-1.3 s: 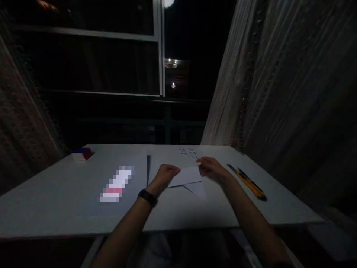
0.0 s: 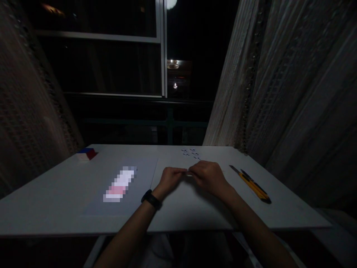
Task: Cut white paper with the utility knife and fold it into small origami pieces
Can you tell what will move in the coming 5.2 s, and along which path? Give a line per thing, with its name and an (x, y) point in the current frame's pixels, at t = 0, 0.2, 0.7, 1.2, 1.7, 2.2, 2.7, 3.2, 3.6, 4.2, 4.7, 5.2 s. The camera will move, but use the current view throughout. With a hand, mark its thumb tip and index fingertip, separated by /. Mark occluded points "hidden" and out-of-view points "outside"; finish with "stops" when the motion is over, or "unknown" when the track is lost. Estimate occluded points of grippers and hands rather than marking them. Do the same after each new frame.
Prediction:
yellow utility knife: (253, 185) (253, 185) (253, 185) (253, 185) (253, 185) (253, 185) (253, 185) (247, 179) (245, 179) (261, 174) (261, 184) (219, 188)
folded white paper sheet: (189, 175) (192, 172) (199, 167) (179, 165) (192, 189) stops
left hand: (184, 174)/(187, 174) (190, 174)/(187, 182) (183, 170)/(184, 179) (175, 167)/(173, 178) (170, 174)/(168, 174) (186, 185)/(185, 177) (184, 186)/(184, 179) (184, 184)/(184, 180) (183, 184)/(182, 183) (183, 184)/(183, 183) (183, 186)/(185, 184) (189, 183)/(185, 184)
right hand: (191, 172)/(191, 173) (191, 157)/(191, 156) (193, 160)/(191, 157) (182, 171)/(180, 162) (192, 200)/(187, 187) unknown

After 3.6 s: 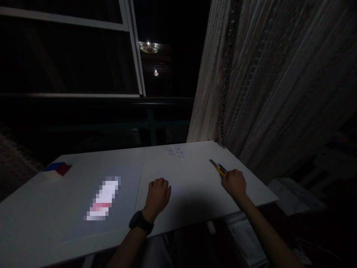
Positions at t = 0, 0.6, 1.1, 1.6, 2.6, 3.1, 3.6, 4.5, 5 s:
yellow utility knife: (223, 173) (234, 167) (234, 175) (201, 184) (190, 191) (189, 193) (188, 195) stops
left hand: (169, 187)/(168, 186) (169, 187)/(169, 185) (170, 189)/(171, 187) (175, 185)/(171, 186) (169, 182)/(166, 183) (177, 195)/(181, 185) (180, 198)/(182, 185) (173, 194)/(176, 183) (173, 195)/(176, 184)
right hand: (221, 174)/(229, 176) (230, 170)/(236, 173) (232, 178)/(237, 182) (202, 187)/(202, 180) (193, 195)/(188, 187) (193, 195)/(187, 188) (189, 197)/(186, 191) stops

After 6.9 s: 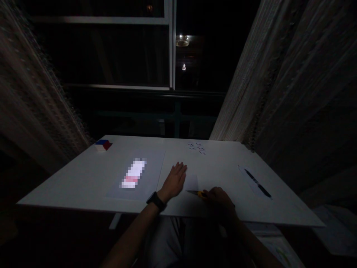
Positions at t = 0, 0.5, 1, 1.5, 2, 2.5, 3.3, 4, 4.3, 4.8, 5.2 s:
yellow utility knife: (203, 194) (204, 195) (204, 189) (202, 187) (202, 186) (201, 187) (201, 190) (196, 190) (196, 190) (195, 191) (192, 193)
left hand: (185, 176)/(187, 167) (181, 179)/(181, 171) (188, 176)/(187, 168) (186, 175)/(187, 168) stops
right hand: (206, 197)/(203, 192) (208, 197)/(204, 192) (204, 190)/(204, 188) (201, 187)/(199, 187) (200, 187)/(199, 187) (201, 187)/(201, 188) (202, 191)/(201, 189) (199, 190)/(197, 189) (198, 191)/(197, 189) (197, 191)/(196, 189) (194, 192)/(193, 191)

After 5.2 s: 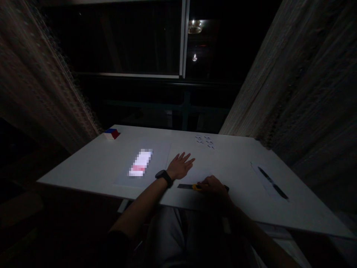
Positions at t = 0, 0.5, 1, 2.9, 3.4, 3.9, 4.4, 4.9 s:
yellow utility knife: (198, 187) (243, 169) (258, 174) (286, 175) (282, 167) (263, 171) (279, 169) (265, 168)
white paper strip: hidden hidden hidden hidden (264, 178) (258, 167) (261, 168) (256, 166)
dark pen: (273, 183) (273, 183) (273, 183) hidden hidden (281, 161) (286, 168) (282, 162)
left hand: (192, 166)/(195, 159) (192, 163)/(194, 157) (203, 184)/(197, 170) unknown
right hand: (200, 186)/(199, 184) (242, 173)/(243, 169) (258, 175)/(262, 177) (278, 175)/(283, 183) (280, 175)/(284, 175) (260, 170)/(270, 173) (274, 171)/(279, 176) (264, 170)/(267, 170)

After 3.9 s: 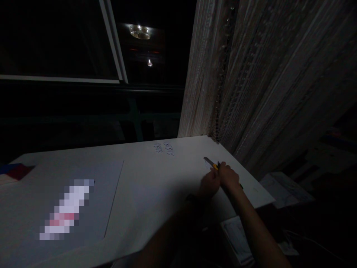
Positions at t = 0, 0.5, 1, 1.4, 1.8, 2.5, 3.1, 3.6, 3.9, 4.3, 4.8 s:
yellow utility knife: (216, 168) (226, 163) (217, 165) (224, 164) (220, 168) (220, 169) (216, 169) (224, 179) stops
folded white paper sheet: (148, 199) (148, 199) (148, 199) (148, 199) (148, 199) (148, 199) (148, 199) (154, 199) (148, 203) (150, 193) (148, 175)
dark pen: (219, 166) (222, 175) (222, 183) stops
left hand: (218, 174)/(220, 177) (219, 187)/(220, 178) (220, 187)/(217, 176) (221, 188)/(217, 176) (221, 187)/(218, 175) (221, 188)/(217, 176) (221, 187)/(217, 176) (156, 196)/(152, 184) (151, 198)/(146, 186) (149, 185)/(148, 188) (145, 170)/(145, 175)
right hand: (214, 168)/(222, 168) (223, 166)/(228, 169) (217, 167)/(219, 166) (224, 166)/(226, 164) (218, 169)/(222, 170) (219, 170)/(223, 171) (220, 170)/(221, 166) (163, 192)/(163, 187) (158, 192)/(161, 190) (164, 180)/(167, 181) (171, 160)/(170, 158)

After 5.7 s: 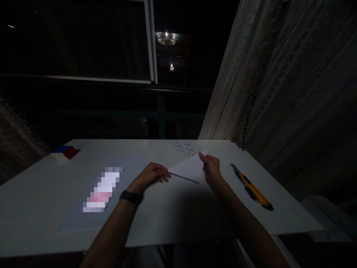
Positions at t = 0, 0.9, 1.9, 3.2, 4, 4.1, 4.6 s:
yellow utility knife: (253, 188) (253, 188) (253, 188) (253, 188) (245, 178) (247, 183) (250, 183)
folded white paper sheet: (190, 168) (186, 188) (182, 212) (170, 188) (193, 206) stops
left hand: (169, 171)/(169, 174) (177, 187)/(179, 187) (184, 245)/(185, 205) (164, 176)/(164, 171) (185, 201)/(189, 186) (185, 201)/(189, 186) (185, 200)/(191, 190)
right hand: (199, 154)/(200, 159) (195, 175)/(196, 178) (189, 198)/(184, 187) (187, 171)/(188, 171) (250, 184)/(247, 180) (255, 189)/(252, 184) (255, 192)/(254, 179)

